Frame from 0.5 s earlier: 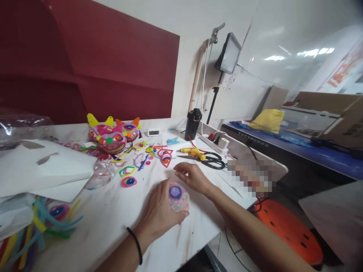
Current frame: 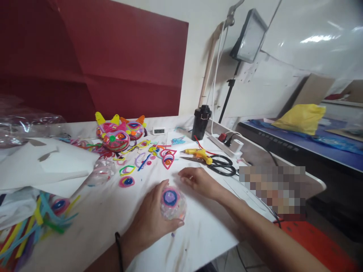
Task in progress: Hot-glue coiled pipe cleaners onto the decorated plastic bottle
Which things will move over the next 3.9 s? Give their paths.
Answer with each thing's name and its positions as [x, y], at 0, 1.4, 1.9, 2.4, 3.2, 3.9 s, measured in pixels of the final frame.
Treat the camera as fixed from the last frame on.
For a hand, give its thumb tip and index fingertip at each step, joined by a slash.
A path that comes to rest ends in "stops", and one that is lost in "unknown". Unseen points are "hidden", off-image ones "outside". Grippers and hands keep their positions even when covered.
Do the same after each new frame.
decorated plastic bottle dome: [172, 203] hidden [163, 206] stops
pink teardrop pipe-cleaner eye: [167, 161] [161, 173] stops
pink teardrop pipe-cleaner eye: [168, 153] [168, 153] [167, 154] [170, 152] [187, 175] [184, 177]
light blue pipe cleaner: hidden [161, 164] [161, 164] [161, 164] [138, 168] [113, 174]
right hand: [177, 180]/[177, 177] [168, 166]/[165, 161] [166, 156]/[166, 151] [168, 151]/[169, 147] [186, 169]/[180, 163] [182, 176]/[177, 175]

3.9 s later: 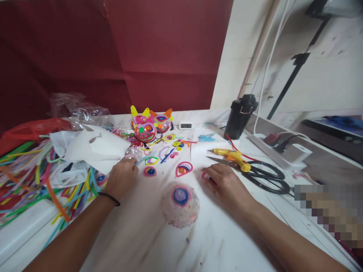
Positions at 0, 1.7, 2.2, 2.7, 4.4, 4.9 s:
yellow pipe cleaner: hidden hidden hidden [141, 121] [177, 169] [174, 162]
light blue pipe cleaner: [140, 160] hidden hidden [145, 165] hidden hidden
left hand: [139, 167]/[137, 161] [164, 143]/[162, 138] [163, 140]/[161, 135] [152, 117]/[149, 116] [155, 185]/[166, 171] unknown
right hand: [205, 176]/[199, 174] [201, 179]/[200, 182] [200, 180]/[200, 183] [198, 182]/[199, 181] [189, 169]/[188, 176] [198, 158]/[193, 164]

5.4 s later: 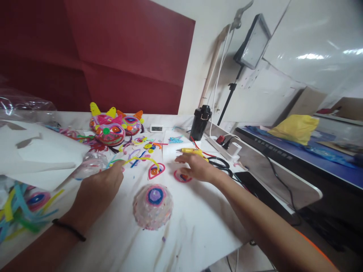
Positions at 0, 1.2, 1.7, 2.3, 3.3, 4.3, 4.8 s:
pink teardrop pipe-cleaner eye: [155, 171] [147, 165] [125, 181] [129, 181] [130, 181] [132, 182] [135, 180]
pink teardrop pipe-cleaner eye: [183, 175] [157, 170] [155, 172] [158, 173] [163, 174] [162, 172] [160, 172]
yellow pipe cleaner: [142, 159] [125, 169] [132, 165] [128, 158] [127, 162] stops
left hand: [119, 172]/[123, 165] [129, 167]/[132, 169] [124, 173]/[124, 169] [125, 188]/[122, 166] [125, 189]/[130, 173] [130, 188]/[133, 174] [133, 186]/[135, 171]
right hand: [175, 170]/[173, 164] [147, 162]/[148, 162] [149, 171]/[147, 166] [158, 175]/[156, 167] [168, 181]/[164, 168] [166, 177]/[163, 167] [164, 177]/[162, 167]

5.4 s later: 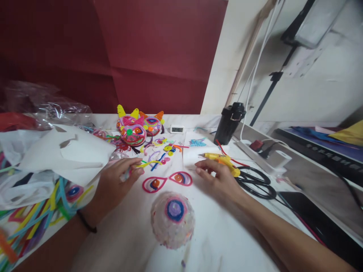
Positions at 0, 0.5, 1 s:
yellow pipe cleaner: [148, 163] [142, 169] [142, 169]
left hand: [141, 168]/[141, 163] [178, 230]/[175, 199] [171, 245]/[175, 203]
right hand: [197, 169]/[194, 169] [182, 253]/[180, 198] [177, 251]/[181, 200]

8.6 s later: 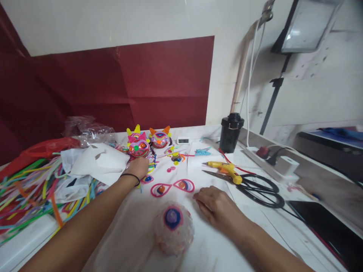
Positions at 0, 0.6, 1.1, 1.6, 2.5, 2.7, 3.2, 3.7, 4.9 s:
pale pink pipe cleaner: hidden hidden hidden [136, 135] [186, 200] [180, 206] [183, 197] stops
left hand: [151, 167]/[149, 162] [144, 166]/[142, 161] unknown
right hand: [199, 200]/[193, 204] [200, 199]/[194, 203] [201, 197]/[197, 203] [203, 191]/[198, 194] [173, 202]/[169, 199] [173, 207]/[164, 205] [178, 194]/[173, 196] [174, 188]/[174, 203] [179, 192]/[178, 204]

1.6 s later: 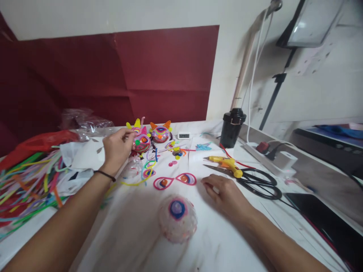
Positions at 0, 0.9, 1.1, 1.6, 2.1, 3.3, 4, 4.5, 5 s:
pale pink pipe cleaner: [137, 129] [192, 192] [186, 197] [187, 189] [189, 187] [187, 187] [181, 178] [183, 169] [189, 179]
left hand: [132, 134]/[134, 134] [172, 203]/[178, 198] [168, 201]/[173, 194] [169, 193]/[172, 191] [164, 194]/[171, 189] [169, 192]/[179, 185] unknown
right hand: [205, 184]/[200, 187] [179, 194]/[175, 192] [180, 199]/[171, 197] [182, 186]/[177, 188] [179, 180]/[178, 195] [184, 185]/[182, 196] [185, 177]/[183, 183] [196, 173]/[197, 168] [192, 178]/[194, 186]

